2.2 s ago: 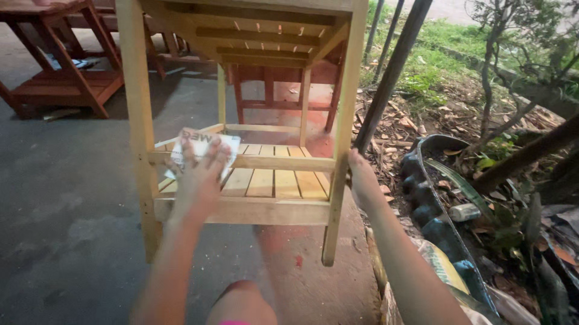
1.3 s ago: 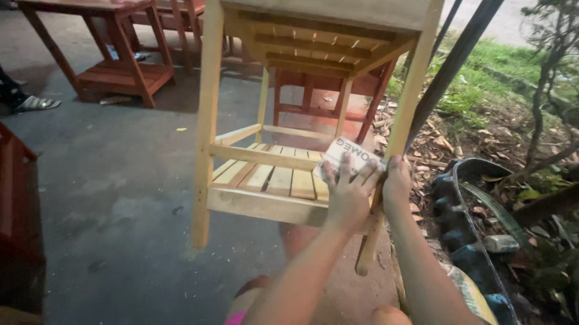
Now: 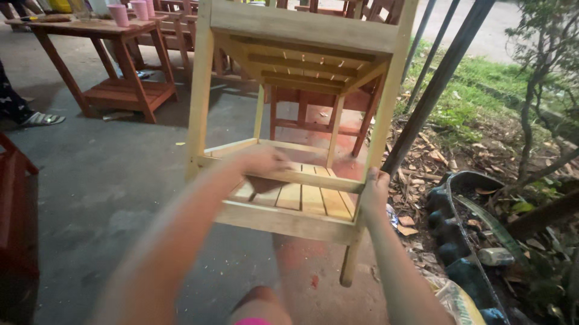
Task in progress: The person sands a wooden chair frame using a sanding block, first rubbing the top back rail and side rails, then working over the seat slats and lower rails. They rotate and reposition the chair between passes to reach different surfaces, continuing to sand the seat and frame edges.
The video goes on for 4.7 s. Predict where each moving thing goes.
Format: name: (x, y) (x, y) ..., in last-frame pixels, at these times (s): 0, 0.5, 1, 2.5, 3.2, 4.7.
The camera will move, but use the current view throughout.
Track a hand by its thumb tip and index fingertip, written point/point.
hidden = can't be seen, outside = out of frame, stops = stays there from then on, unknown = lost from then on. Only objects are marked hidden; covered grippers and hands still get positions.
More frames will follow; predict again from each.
sandpaper sheet, maroon with white printed back: (267, 177) (261, 177) (237, 164) (252, 173) (320, 169) (261, 170)
left hand: (294, 170)/(298, 165) (287, 171)/(285, 170) (263, 171)/(270, 166) (266, 174)/(280, 166) (329, 188)/(333, 173) (286, 183)/(298, 171)
right hand: (374, 168)/(372, 172) (376, 168)/(373, 171) (378, 167)/(375, 170) (379, 169)/(376, 171) (381, 168)/(376, 169) (387, 171)/(377, 167)

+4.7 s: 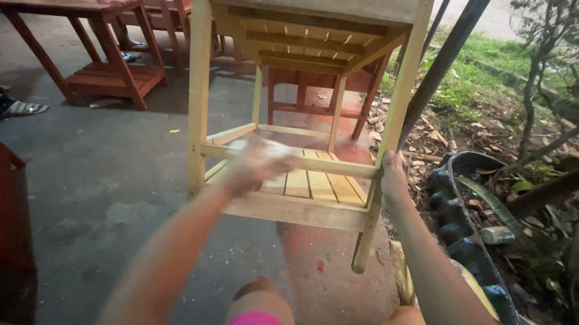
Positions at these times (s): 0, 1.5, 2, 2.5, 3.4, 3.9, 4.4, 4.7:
sandpaper sheet, maroon with white printed back: (264, 155) (297, 159) (261, 154) (281, 154) (247, 155) (275, 161) (303, 165) (232, 150)
left hand: (291, 169)/(303, 156) (312, 179)/(329, 171) (275, 170)/(292, 167) (286, 176)/(304, 173) (268, 171)/(280, 163) (290, 174)/(303, 165) (321, 178)/(327, 160) (254, 168)/(269, 164)
right hand: (392, 153)/(382, 150) (387, 153)/(389, 148) (355, 172)/(366, 147) (360, 172)/(369, 146) stops

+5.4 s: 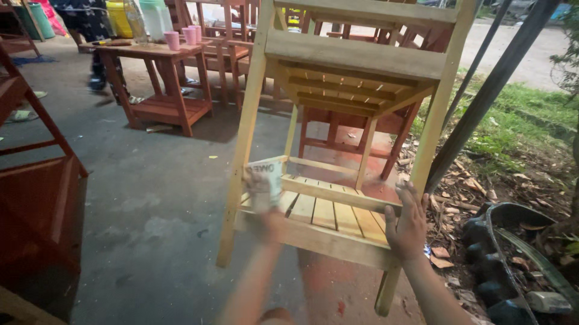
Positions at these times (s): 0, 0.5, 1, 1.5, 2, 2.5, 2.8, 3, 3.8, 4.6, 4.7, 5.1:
sandpaper sheet, maroon with white printed back: (265, 181) (271, 181) (307, 190) (339, 198) (345, 202) (317, 197) (341, 200) (290, 188) (301, 190) (375, 202) stops
left hand: (276, 195)/(266, 172) (284, 193)/(275, 172) (303, 198)/(299, 183) (324, 207)/(326, 193) (324, 213)/(328, 196) (309, 210)/(315, 192) (326, 211)/(330, 191) (288, 198)/(288, 180) (291, 205)/(292, 186) (369, 220)/(388, 217) (360, 216)/(381, 212) (364, 215)/(386, 213)
right hand: (389, 207)/(398, 189) (389, 207)/(393, 189) (379, 206)/(383, 200) (382, 204)/(384, 201) (382, 205)/(382, 201) (383, 210)/(384, 198) (384, 217)/(398, 187) (394, 220)/(410, 186) (395, 220)/(409, 187) (389, 224)/(420, 194) (393, 227)/(421, 196) (390, 224)/(422, 194)

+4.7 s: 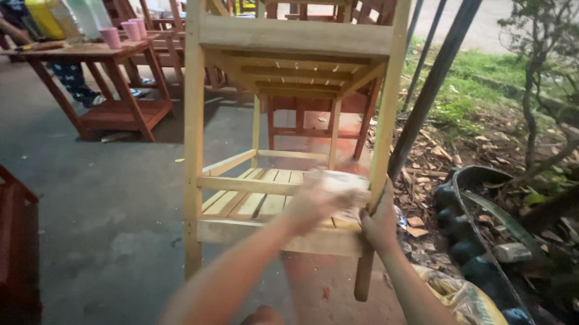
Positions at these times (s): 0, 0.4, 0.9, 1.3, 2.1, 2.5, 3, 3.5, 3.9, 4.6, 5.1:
sandpaper sheet, maroon with white printed back: (339, 191) (341, 188) (329, 184) (305, 187) (283, 184) (280, 184) (281, 185) (281, 185) (298, 186) (246, 181) (269, 181)
left hand: (329, 202)/(349, 195) (334, 201)/(355, 195) (323, 200)/(344, 190) (311, 201)/(334, 188) (288, 202)/(308, 191) (285, 201)/(309, 191) (284, 201)/(309, 193) (295, 205)/(314, 192) (298, 202)/(322, 196) (253, 188)/(271, 186) (269, 190)/(287, 181)

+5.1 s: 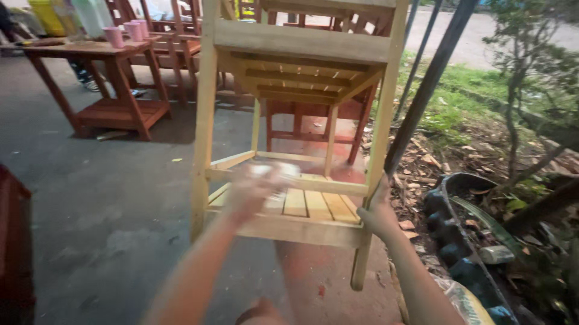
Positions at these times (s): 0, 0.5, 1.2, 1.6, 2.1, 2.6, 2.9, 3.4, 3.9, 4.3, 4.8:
sandpaper sheet, maroon with white printed back: (273, 181) (258, 195) (253, 189) (244, 189) (236, 185) (329, 187) (241, 176) (237, 176) (233, 175) (228, 178) (275, 195)
left hand: (273, 189)/(290, 181) (242, 188)/(242, 177) (236, 177)/(248, 166) (238, 178)/(242, 168) (216, 178)/(220, 170) (295, 186)/(309, 174) (217, 184)/(234, 163) (217, 183)/(228, 167) (210, 177)/(224, 162) (198, 179)/(212, 165) (250, 185)/(266, 173)
right hand: (361, 209)/(388, 171) (301, 181)/(309, 180) (298, 180)/(311, 183) (305, 179)/(312, 163) (350, 203)/(350, 174) (355, 205)/(354, 177) (348, 206)/(353, 174) (346, 211)/(355, 175) (345, 210)/(354, 174) (346, 212)/(354, 177) (352, 202)/(355, 175)

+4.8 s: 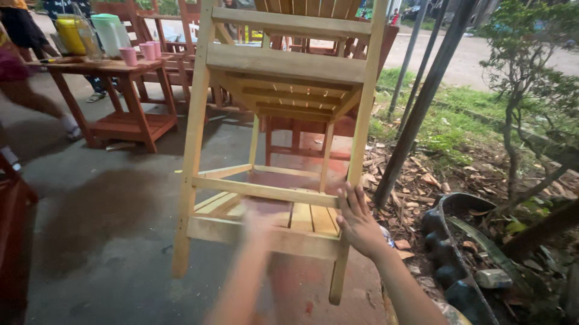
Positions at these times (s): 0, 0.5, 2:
sandpaper sheet, maroon with white printed back: (267, 208) (315, 199) (229, 196)
left hand: (242, 197)/(259, 186) (288, 199)/(297, 190) (220, 195)/(234, 184)

